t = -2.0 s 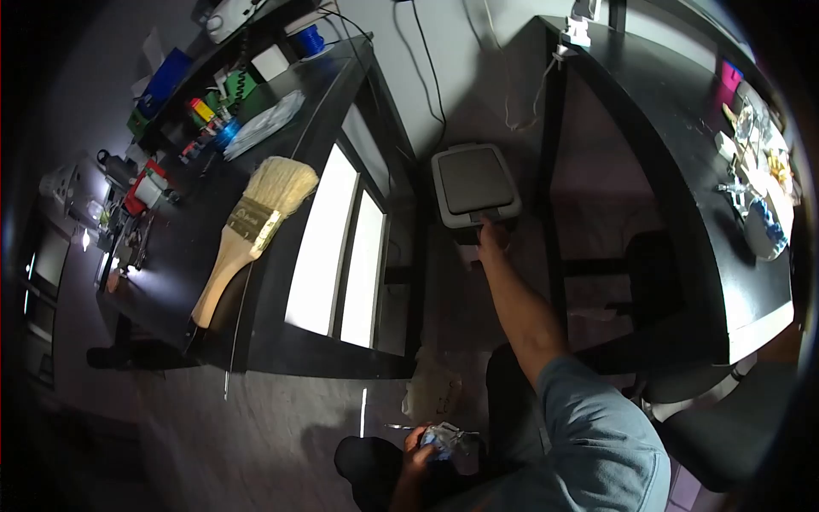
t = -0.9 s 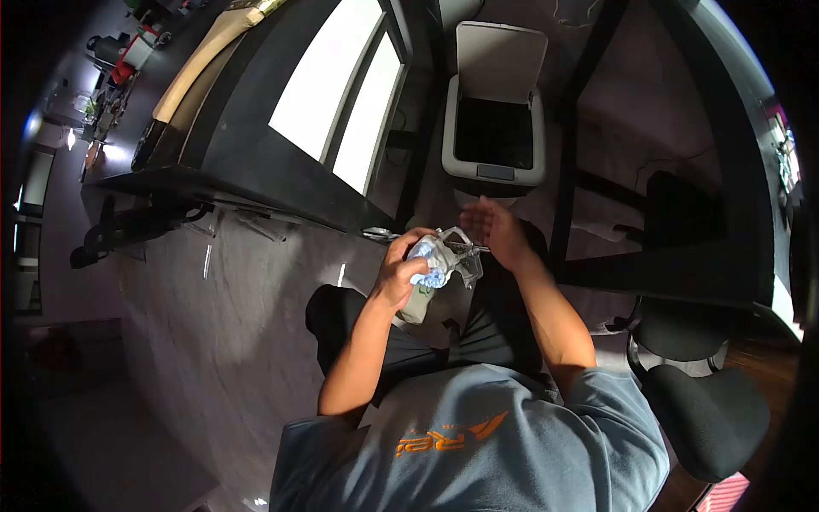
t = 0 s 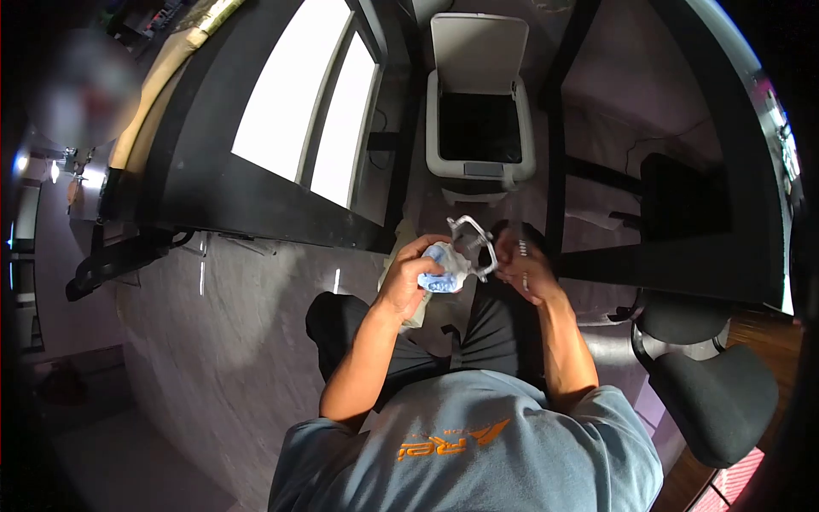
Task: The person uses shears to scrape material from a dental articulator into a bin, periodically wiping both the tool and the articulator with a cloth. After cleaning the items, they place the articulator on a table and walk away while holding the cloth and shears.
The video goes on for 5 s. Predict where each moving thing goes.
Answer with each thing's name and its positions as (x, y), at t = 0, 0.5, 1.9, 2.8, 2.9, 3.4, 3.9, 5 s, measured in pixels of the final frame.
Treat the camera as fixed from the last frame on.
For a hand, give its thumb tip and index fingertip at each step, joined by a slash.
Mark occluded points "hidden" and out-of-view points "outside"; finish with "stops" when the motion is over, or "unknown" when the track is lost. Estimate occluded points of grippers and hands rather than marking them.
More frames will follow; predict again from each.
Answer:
metal plaster shears: (522, 256) (508, 247) (499, 135) (534, 126) (487, 144) (533, 110) (522, 77) (571, 112)
metal dental articulator: (472, 248) (475, 186) (463, 107) (471, 104) (473, 102) (477, 105) (481, 108) (515, 111)
blue dental cast: (440, 268) (450, 218) (449, 139) (452, 131) (452, 127) (454, 129) (463, 129) (461, 115)
left hand: (436, 267)/(453, 241) (447, 220)/(455, 196) (447, 136)/(456, 128) (448, 132)/(457, 120) (450, 138)/(460, 126) (447, 130)/(465, 118) (453, 125)/(472, 118) (450, 109)/(458, 98)
right hand: (512, 270)/(501, 247) (514, 278)/(517, 278) (512, 171)/(512, 179) (527, 157)/(520, 159) (502, 174)/(506, 178) (518, 128)/(521, 136) (498, 102)/(492, 117) (541, 115)/(535, 128)

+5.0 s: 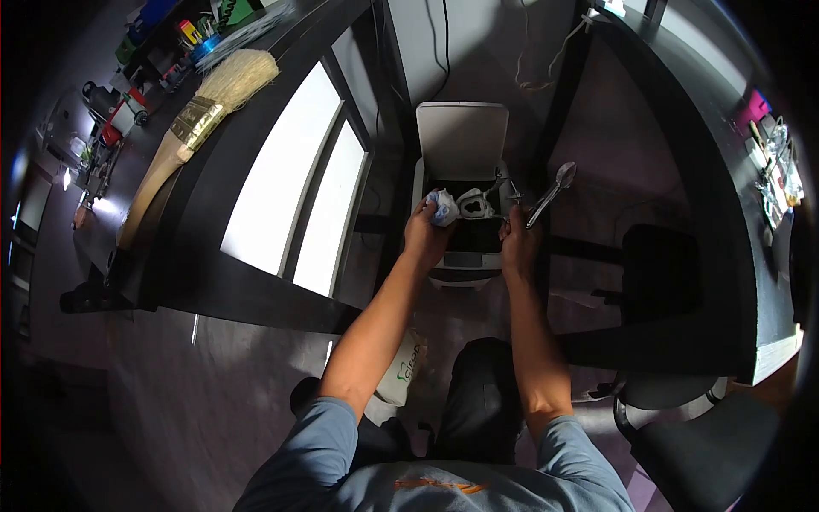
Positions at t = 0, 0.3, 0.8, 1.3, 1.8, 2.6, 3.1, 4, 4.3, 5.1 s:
metal plaster shears: (548, 198) (557, 204) (556, 207) (558, 219) (547, 224) (543, 241) (488, 238) (482, 217) (481, 240) (480, 230)
metal dental articulator: (493, 201) (500, 207) (497, 214) (502, 217) (487, 225) (483, 225) (476, 214) (458, 211) (459, 212) (470, 205)
blue dental cast: (442, 207) (431, 214) (440, 213) (435, 300) (456, 302) stops
left hand: (432, 200)/(440, 188) (424, 209)/(437, 197) (441, 206)/(442, 198) (436, 295)/(431, 285) (459, 297)/(445, 298) (460, 249)/(469, 253) (484, 217)/(481, 231) (454, 237)/(438, 220) (454, 237)/(444, 190) (461, 239)/(457, 148)
right hand: (518, 204)/(512, 217) (521, 213)/(521, 221) (515, 219)/(518, 224) (520, 223)/(523, 232) (508, 236)/(510, 242) (499, 242)/(495, 252) (457, 254)/(457, 249) (488, 257)/(494, 249) (491, 264)/(496, 257) (485, 266)/(488, 265)

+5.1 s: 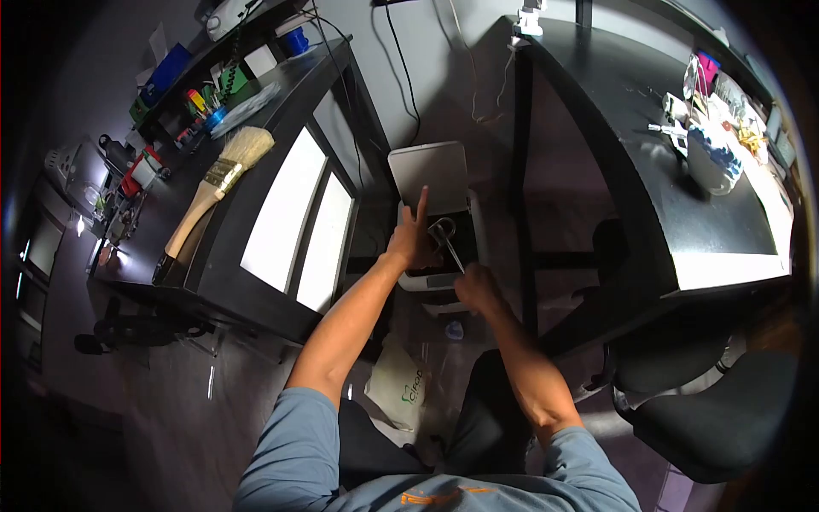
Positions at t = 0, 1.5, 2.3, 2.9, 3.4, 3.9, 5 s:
metal plaster shears: (452, 251) (504, 306) (487, 312) (478, 297) (473, 295) (498, 231) (476, 255)
metal dental articulator: (440, 230) (430, 330) (423, 324) stops
metal dental articulator: (676, 133) (676, 133) (676, 133) (676, 133) (605, 92) (440, 254) (432, 263)
blue dental cast: (714, 161) (714, 161) (714, 161) (714, 161) (672, 126) (428, 267) (407, 267)
left hand: (436, 260)/(420, 184) (445, 337)/(423, 333) (433, 343)/(409, 331) (733, 187)/(733, 115) (698, 150)/(694, 118) (442, 278)/(442, 263) (410, 262)/(421, 257)
right hand: (460, 281)/(464, 280) (494, 339)/(491, 321) (483, 326)/(489, 318) (474, 312)/(482, 296) (471, 310)/(479, 292) (465, 253)/(460, 259) (458, 280)/(457, 280)

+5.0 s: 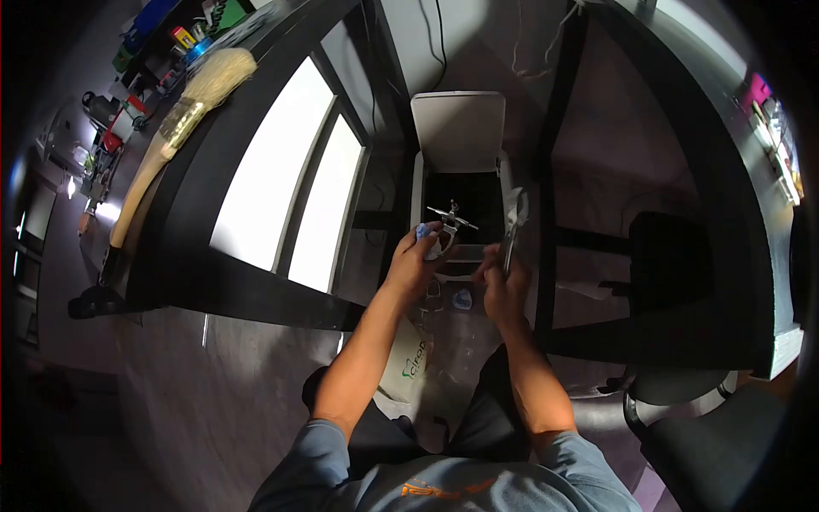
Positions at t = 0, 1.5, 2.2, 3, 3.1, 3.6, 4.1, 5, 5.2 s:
metal plaster shears: (512, 233) (522, 185) (559, 223) (552, 232) (547, 232) (537, 227) (503, 217) (465, 223) (531, 235)
metal dental articulator: (448, 227) (478, 208) (489, 221) (478, 241) (472, 242) (470, 238) (459, 227) (447, 202) (455, 208)
blue dental cast: (425, 236) (439, 201) (423, 197) (481, 311) (481, 309) (482, 295) hidden hidden (481, 289)
left hand: (429, 231)/(442, 224) (438, 186)/(463, 191) (431, 193)/(426, 201) (490, 310)/(484, 310) (490, 301)/(485, 301) (489, 301)/(482, 293) (458, 254)/(439, 227) (435, 219)/(435, 206) (441, 221)/(441, 208)
right hand: (488, 261)/(486, 259) (493, 206)/(500, 210) (509, 223)/(519, 234) (498, 238)/(512, 248) (492, 238)/(507, 246) (490, 241)/(501, 248) (468, 236)/(475, 240) (468, 252)/(471, 252) (491, 252)/(483, 252)

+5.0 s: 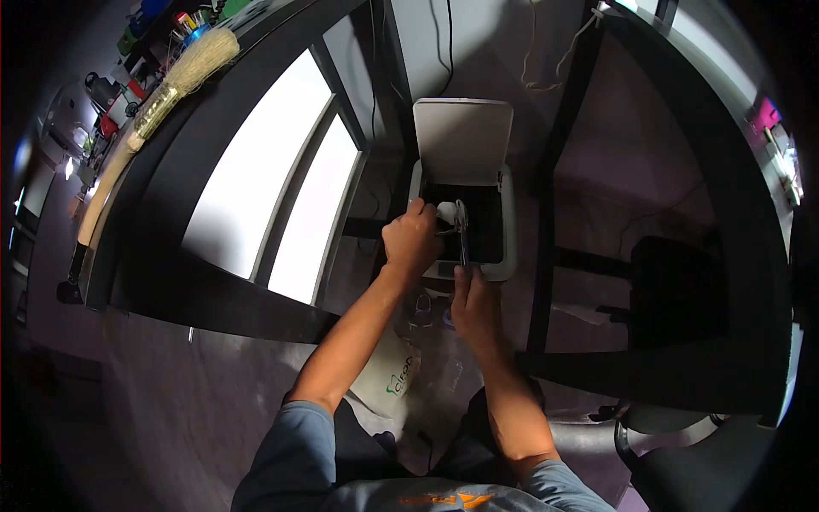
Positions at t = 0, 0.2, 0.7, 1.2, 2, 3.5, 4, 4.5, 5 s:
metal plaster shears: (462, 239) (532, 257) (477, 239) (536, 225) (473, 244) (475, 250) (500, 233) (496, 226) (534, 200)
metal dental articulator: (444, 215) (452, 222) (456, 230) (458, 230) (459, 237) (456, 234) (458, 229) (462, 235) (464, 237)
left hand: (430, 232)/(431, 219) (436, 235)/(438, 221) (443, 241)/(441, 232) (443, 236)/(440, 231) (447, 242)/(443, 234) (442, 242)/(437, 236) (441, 235)/(436, 229) (448, 240)/(443, 233) (450, 243)/(443, 238)
right hand: (463, 270)/(466, 270) (488, 273)/(480, 272) (478, 263)/(480, 271) (505, 263)/(497, 269) (477, 262)/(482, 275) (476, 268)/(483, 289) (501, 258)/(503, 277) (496, 249)/(495, 272) (525, 240)/(509, 262)

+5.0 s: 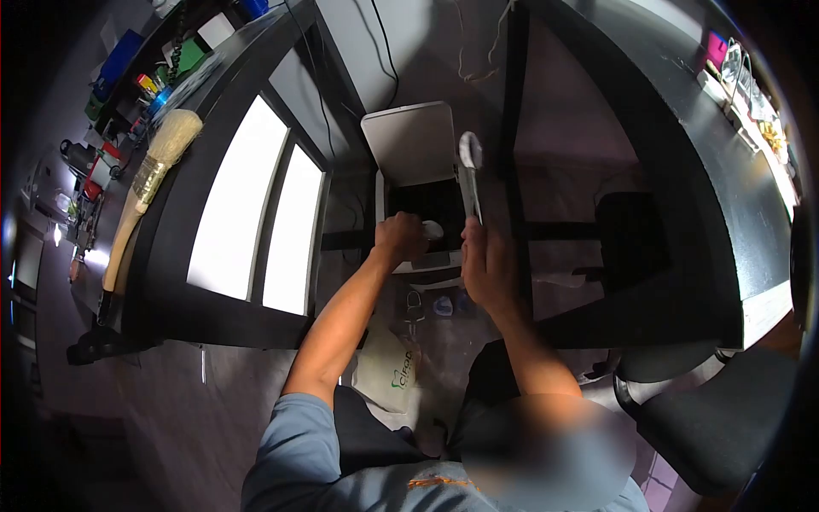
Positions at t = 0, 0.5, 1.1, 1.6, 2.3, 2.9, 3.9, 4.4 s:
metal plaster shears: (473, 186) (446, 243) (465, 186) (500, 190) (478, 213) (451, 268) (440, 264) (438, 265)
left hand: (417, 239)/(412, 235) (412, 242)/(408, 234) (411, 239)/(408, 233) (415, 234)/(412, 228) (407, 236)/(411, 230) (400, 226)/(409, 218) (395, 233)/(406, 225) (396, 232)/(402, 225)
right hand: (470, 222)/(464, 245) (452, 252)/(465, 265) (469, 225)/(467, 242) (488, 222)/(467, 240) (474, 253)/(466, 265) (462, 302)/(444, 304) (452, 292)/(445, 288) (446, 293)/(446, 287)

